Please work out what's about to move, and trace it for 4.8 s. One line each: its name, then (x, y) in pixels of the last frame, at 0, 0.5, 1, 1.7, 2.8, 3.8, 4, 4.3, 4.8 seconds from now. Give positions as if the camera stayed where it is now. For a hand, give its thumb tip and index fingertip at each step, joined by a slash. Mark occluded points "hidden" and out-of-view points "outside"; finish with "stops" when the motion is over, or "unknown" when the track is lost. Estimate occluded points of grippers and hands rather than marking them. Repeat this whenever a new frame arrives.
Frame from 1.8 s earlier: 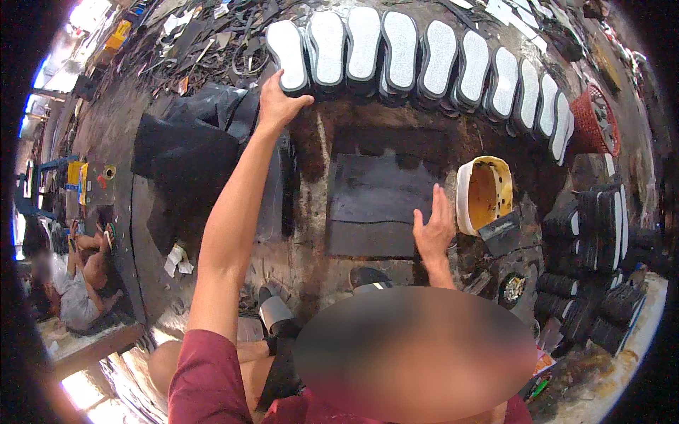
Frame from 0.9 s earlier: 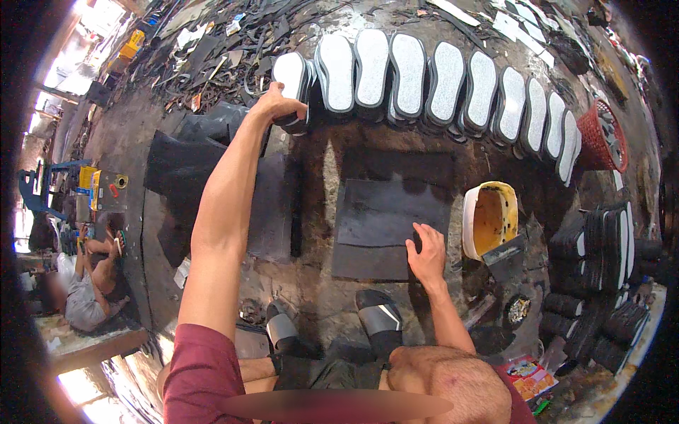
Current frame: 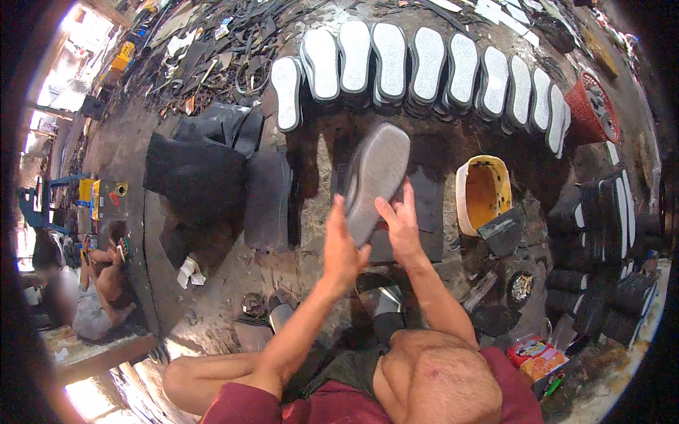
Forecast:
white-topped black shoe sole: (379, 178) (345, 208) (439, 146) (418, 207) (436, 195) (381, 209) (382, 210) (381, 211) (387, 205)
white-topped black shoe sole: (356, 175) (330, 207) (279, 223) stops
black rubber sheet: (416, 199) (416, 199) (416, 199) (416, 199) (385, 222) (385, 233) stops
left hand: (365, 236)/(329, 191) (352, 253)/(340, 231) (275, 252)/(270, 238) (381, 245)/(374, 220) (346, 205)/(337, 191) (344, 216)/(330, 209) (344, 216)/(330, 208) (344, 218)/(330, 209) (349, 213)/(342, 189)
right hand: (384, 203)/(396, 179) (358, 269)/(367, 229) (461, 203)/(443, 170) (428, 208)/(451, 184) (482, 199)/(493, 183) (422, 208)/(433, 196) (423, 209)/(433, 197) (423, 210)/(432, 198) (419, 206)/(436, 199)

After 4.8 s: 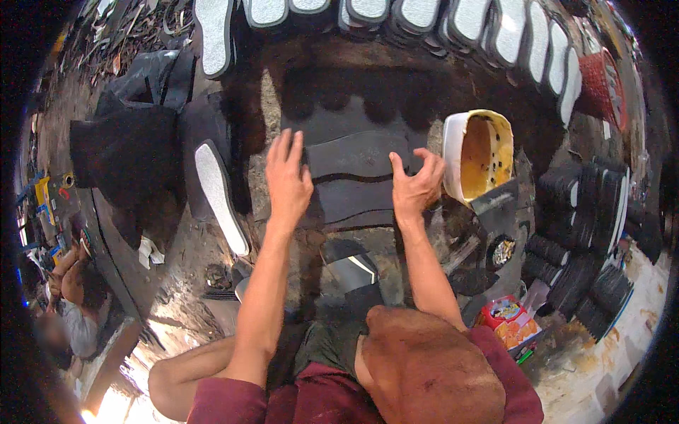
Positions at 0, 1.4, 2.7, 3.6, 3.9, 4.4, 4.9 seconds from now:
white-topped black shoe sole: (221, 196) (221, 196) (336, 146) hidden hidden (291, 181) hidden
black rubber sheet: (353, 191) (301, 155) (343, 169) (302, 243) (303, 282) (315, 273) (310, 271)
left hand: (307, 167)/(296, 139) (320, 240)/(317, 230) (293, 172)/(275, 164) (205, 170)/(236, 163) (188, 178)/(225, 206) (316, 269)/(302, 229) (264, 217)/(283, 195)
right hand: (395, 158)/(417, 151) (369, 217)/(400, 157) (382, 126)/(389, 110) (365, 308)/(348, 293) (305, 235)/(301, 187) (335, 257)/(352, 257) (309, 207)/(314, 190)

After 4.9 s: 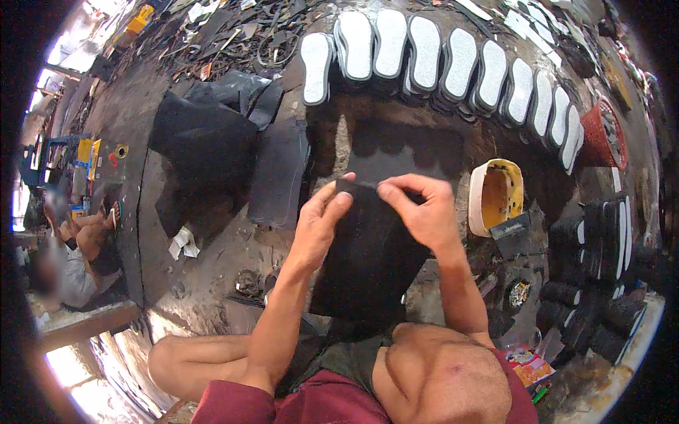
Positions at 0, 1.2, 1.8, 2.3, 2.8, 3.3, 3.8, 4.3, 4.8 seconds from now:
black rubber sheet: (366, 249) (241, 127) (239, 131) (182, 132) (203, 139) stops
black rubber sheet: (278, 175) (278, 175) (278, 175) (278, 175) (274, 174) (240, 96) (421, 180) (405, 171) (404, 195)
left hand: (347, 193)/(359, 186) (263, 181)/(256, 165) (262, 173)/(259, 171) (175, 177)/(176, 180) (268, 222)/(252, 218) (292, 206)/(278, 207) (362, 222)/(354, 156) (357, 198)/(366, 204) (365, 122)/(343, 95)
right hand: (379, 192)/(382, 186) (279, 213)/(275, 182) (264, 187)/(266, 186) (311, 195)/(311, 189) (294, 203)/(299, 198) (289, 131)/(281, 125) (481, 115)/(472, 109) (458, 196)/(454, 184) (441, 230)/(448, 213)

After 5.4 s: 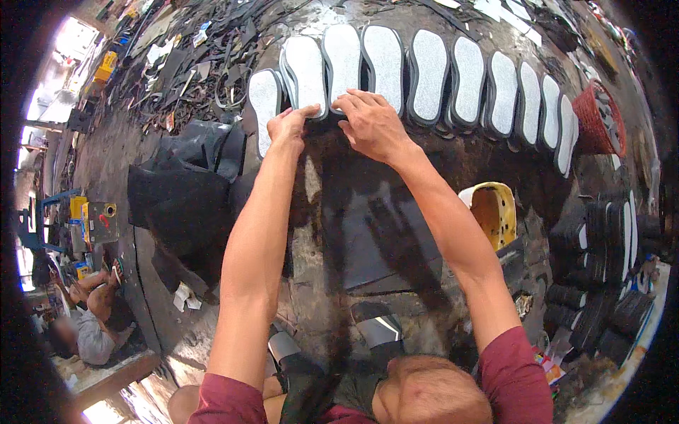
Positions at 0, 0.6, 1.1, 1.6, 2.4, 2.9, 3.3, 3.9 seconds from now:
black rubber sheet: (390, 238) (390, 238) (390, 238) (390, 238) (383, 242) (400, 233) (385, 260) (385, 260)
white-topped black shoe sole: (306, 76) (305, 98) (343, 250) (316, 333) (314, 324) stops
white-topped black shoe sole: hidden (285, 111) (327, 239) (205, 250) (457, 212) (488, 208) (400, 224) (383, 229)
left hand: (317, 106)/(300, 111) (317, 170)/(286, 134) (323, 295)/(313, 261) (199, 300)/(189, 280) (348, 254)/(321, 239) (373, 243)/(360, 232) (324, 229)/(312, 217) (337, 241)/(326, 236)
right hand: (344, 122)/(339, 102) (314, 139)/(336, 105) (340, 280)/(355, 237) (326, 344)/(318, 301) (512, 225)/(524, 204) (529, 233)/(546, 220) (453, 221)/(462, 198) (424, 222)/(436, 207)

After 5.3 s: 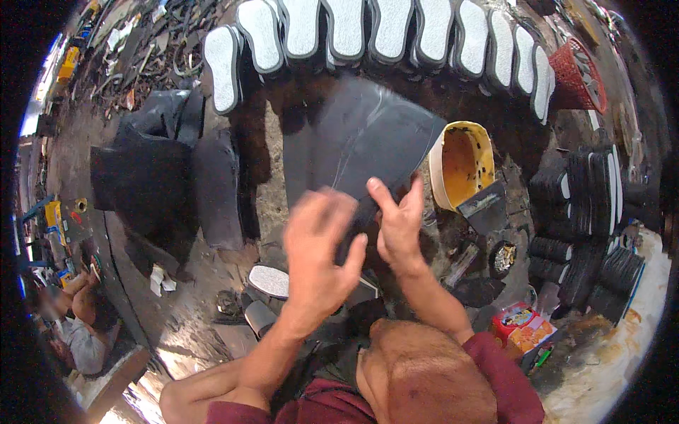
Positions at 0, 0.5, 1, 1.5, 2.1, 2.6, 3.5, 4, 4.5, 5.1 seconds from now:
black rubber sheet: (371, 148) (327, 173) (347, 194) (340, 188) (313, 211) (313, 211) (325, 208) (279, 313) (262, 376) (281, 336)
white-topped black shoe sole: (292, 286) (292, 286) (292, 286) (292, 286) (334, 269) (326, 171) (328, 172) (313, 187) (289, 211) hidden
white-topped black shoe sole: hidden hidden hidden (323, 224) (299, 256) (299, 256) (314, 250) hidden hidden hidden
left hand: (361, 240)/(346, 195) (287, 227)/(310, 212) (334, 290)/(319, 249) (322, 256)/(293, 232) (322, 298)/(333, 260) (293, 196)/(277, 188) (293, 192)/(280, 182) (210, 190)/(241, 192) (298, 272)/(276, 213) (301, 293)/(298, 262)
right hand: (373, 181)/(399, 157) (361, 220)/(365, 173) (430, 134)/(419, 122) (391, 207)/(399, 171) (359, 231)/(350, 200) (374, 161)/(377, 143) (369, 165)/(383, 155) (307, 220)/(304, 150) (314, 274)/(321, 275) (329, 240)/(333, 221)

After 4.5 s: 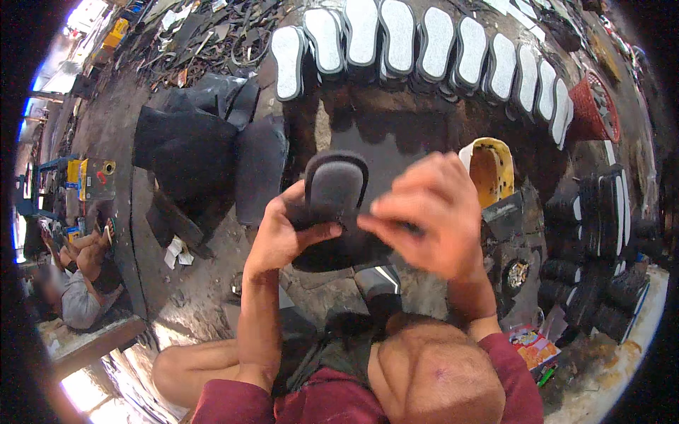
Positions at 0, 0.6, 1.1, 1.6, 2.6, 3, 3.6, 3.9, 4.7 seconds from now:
black rubber sheet: (350, 242) (353, 238) (337, 241) (159, 141) (181, 142) stops
black rubber sheet: (260, 170) (260, 170) (260, 170) (260, 170) (396, 185) (388, 184) stops
white-topped black shoe sole: (362, 31) (362, 31) (362, 31) (362, 31) (362, 31) (362, 31) (361, 21) (362, 12) (323, 4)
white-topped black shoe sole: (398, 36) (398, 36) (398, 36) (398, 36) (398, 36) (398, 36) (398, 36) (398, 34) outside
left hand: (342, 236)/(330, 182) (342, 253)/(344, 225) (339, 187)/(333, 177) (186, 188)/(181, 190) (350, 231)/(351, 220) (363, 102)/(367, 76) (363, 45)/(363, 30) (350, 33)/(358, 22) (296, 15)/(297, 6)
right hand: (368, 221)/(383, 209) (382, 198)/(390, 178) (367, 172)/(373, 156) (371, 210)/(376, 188) (417, 192)/(437, 191) (403, 164)/(414, 146) (386, 84)/(384, 64) (387, 80)/(387, 61) (456, 0)/outside

